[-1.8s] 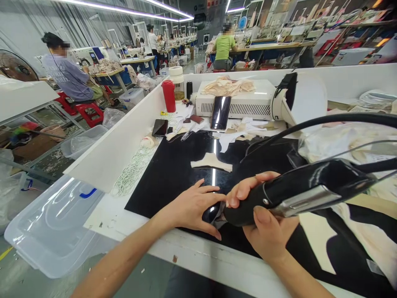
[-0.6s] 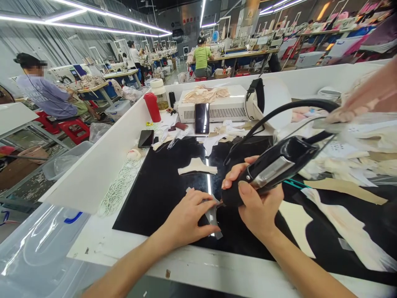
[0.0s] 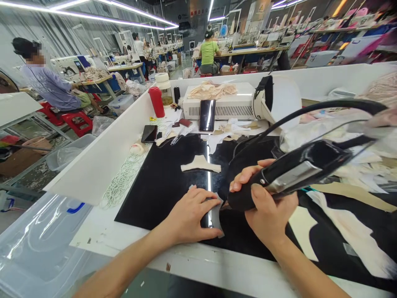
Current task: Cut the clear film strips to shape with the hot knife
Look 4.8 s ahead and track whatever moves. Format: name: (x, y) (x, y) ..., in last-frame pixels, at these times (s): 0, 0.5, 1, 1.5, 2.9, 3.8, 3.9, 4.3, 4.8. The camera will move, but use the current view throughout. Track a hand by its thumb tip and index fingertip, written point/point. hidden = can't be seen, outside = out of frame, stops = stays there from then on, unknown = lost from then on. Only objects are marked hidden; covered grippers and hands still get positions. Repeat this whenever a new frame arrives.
black corded hot knife: (288, 175) (295, 187) (292, 202) (321, 192) (300, 192) (290, 203) (288, 205) (316, 199) (345, 206)
translucent T-shaped film piece: (214, 214) (214, 214) (214, 214) (219, 207) (219, 212) (218, 213) (217, 215) (220, 217) (227, 219)
left hand: (222, 236)/(223, 205) (223, 239)/(224, 203) (223, 238)/(224, 205) (212, 211)/(215, 214) (215, 218)/(220, 219) (218, 240)/(223, 223) (218, 243)/(222, 222) (219, 247)/(221, 226) (221, 247)/(229, 231)
right hand: (248, 182)/(260, 167) (254, 197)/(263, 177) (260, 212)/(266, 186) (274, 198)/(287, 175) (254, 199)/(266, 178) (252, 211)/(260, 186) (247, 216)/(255, 188) (264, 205)/(274, 184) (285, 213)/(295, 188)

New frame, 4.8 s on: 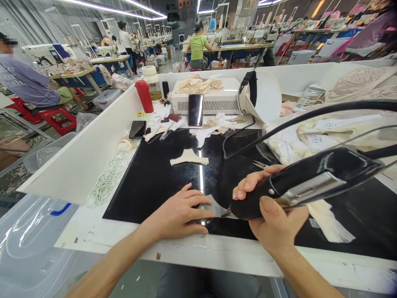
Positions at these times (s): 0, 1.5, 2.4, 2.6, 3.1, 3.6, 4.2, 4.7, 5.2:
black corded hot knife: (301, 182) (329, 187) (364, 153) stops
translucent T-shaped film piece: (214, 208) (214, 209) (207, 202) (201, 194) (190, 154) (190, 157) (190, 156) (191, 156) hidden
left hand: (208, 233)/(216, 218) (207, 231)/(215, 219) (205, 197)/(207, 199) (199, 186)/(198, 187) (186, 154)/(183, 147) (184, 156)/(186, 152) (184, 155)/(186, 151) (190, 160)/(193, 157) (248, 216)/(247, 214)
right hand: (259, 195)/(268, 173) (272, 193)/(281, 175) (217, 198)/(212, 188) (210, 184)/(210, 188) (199, 157)/(196, 161) stops

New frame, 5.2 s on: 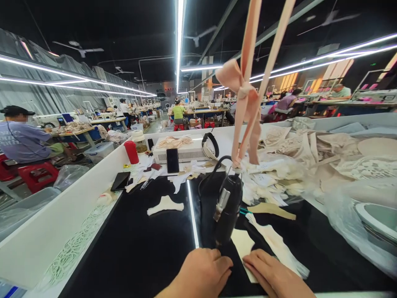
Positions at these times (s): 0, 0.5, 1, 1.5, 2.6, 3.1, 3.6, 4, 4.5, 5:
translucent T-shaped film piece: hidden hidden hidden (246, 255) (282, 229) (237, 297) (190, 274) (179, 264) (180, 253) (180, 253)
left hand: (226, 269)/(226, 267) (233, 267)/(237, 261) (234, 269)/(239, 264) (236, 269)/(239, 264) (236, 272)/(241, 264) (232, 257)/(235, 267) (192, 252)/(188, 256) (176, 248)/(175, 250) (173, 230)/(172, 229) (172, 231)/(170, 230)
right hand: (249, 262)/(242, 268) (250, 264)/(245, 267) (252, 266)/(247, 269) (254, 264)/(250, 274) (299, 235)/(295, 235) (255, 280)/(247, 291) (216, 270)/(214, 274) (206, 272)/(203, 283) (215, 265)/(209, 266) (278, 244)/(273, 239)

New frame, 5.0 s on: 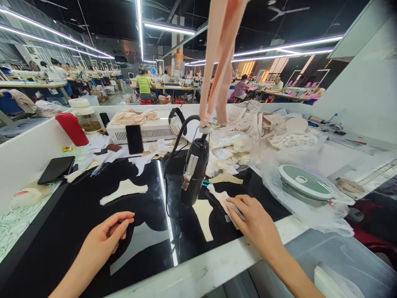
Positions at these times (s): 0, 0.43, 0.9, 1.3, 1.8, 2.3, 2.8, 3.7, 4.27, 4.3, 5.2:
translucent curved film strip: hidden hidden hidden hidden hidden (232, 208) (237, 212) (238, 211) (244, 203) (244, 201) (228, 239)
left hand: (133, 219)/(133, 216) (131, 220)/(132, 217) (132, 222)/(133, 219) (133, 223)/(132, 219) (134, 225)/(134, 221) (133, 223)/(133, 220) (132, 223)/(134, 220) (212, 230)/(226, 223) (230, 218)/(230, 224) (230, 218)/(230, 225) (233, 245)/(225, 230)
right hand: (230, 207)/(227, 204) (242, 220)/(237, 218) (249, 221)/(243, 217) (243, 225)/(234, 222) (245, 225)/(234, 222) (248, 220)/(239, 218) (247, 212)/(250, 222) (245, 210)/(248, 220) (253, 197)/(253, 206) (254, 195)/(254, 204) (236, 227)/(231, 236)

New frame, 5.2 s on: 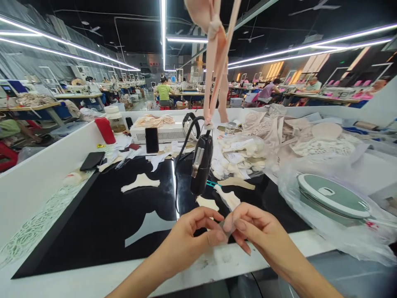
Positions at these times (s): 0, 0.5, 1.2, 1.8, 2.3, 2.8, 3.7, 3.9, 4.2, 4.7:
translucent curved film strip: (226, 231) (187, 232) (160, 236) (161, 229) (161, 227) (139, 248) (150, 245) (153, 233) (154, 227) (155, 225)
left hand: (228, 235)/(224, 224) (173, 230)/(168, 239) (134, 227)/(130, 246) (135, 230)/(135, 232) (134, 226)/(134, 231) (130, 236)/(125, 240) (147, 240)/(147, 240) (150, 228)/(146, 236) (150, 220)/(151, 225) (150, 216)/(151, 223)
right hand: (234, 220)/(231, 231) (212, 219)/(216, 235) (178, 228)/(190, 253) (180, 232)/(184, 240) (185, 235)/(188, 238) (177, 234)/(171, 242) (147, 234)/(150, 243) (155, 225)/(160, 221) (162, 223)/(159, 224) (163, 221)/(161, 224)

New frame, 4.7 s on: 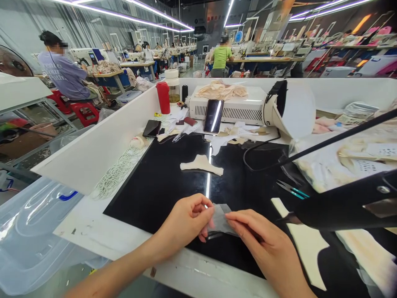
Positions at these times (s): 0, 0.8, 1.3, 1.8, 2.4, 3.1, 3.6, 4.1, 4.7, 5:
black corded hot knife: (354, 205) (354, 205) (354, 205) (354, 205) (354, 205) (354, 205) (366, 182) (305, 171) (294, 169) (292, 169)
translucent curved film strip: (220, 221) (216, 222) (215, 221) (218, 221) (217, 220) (227, 229) stops
left hand: (217, 209)/(214, 215) (210, 212)/(205, 222) (208, 214)/(203, 224) (214, 224)/(219, 223) (215, 224)/(219, 219) (223, 228)/(223, 219) (225, 231)/(223, 224) (224, 230)/(222, 222) stops
right hand: (233, 221)/(227, 222) (229, 222)/(220, 216) stops

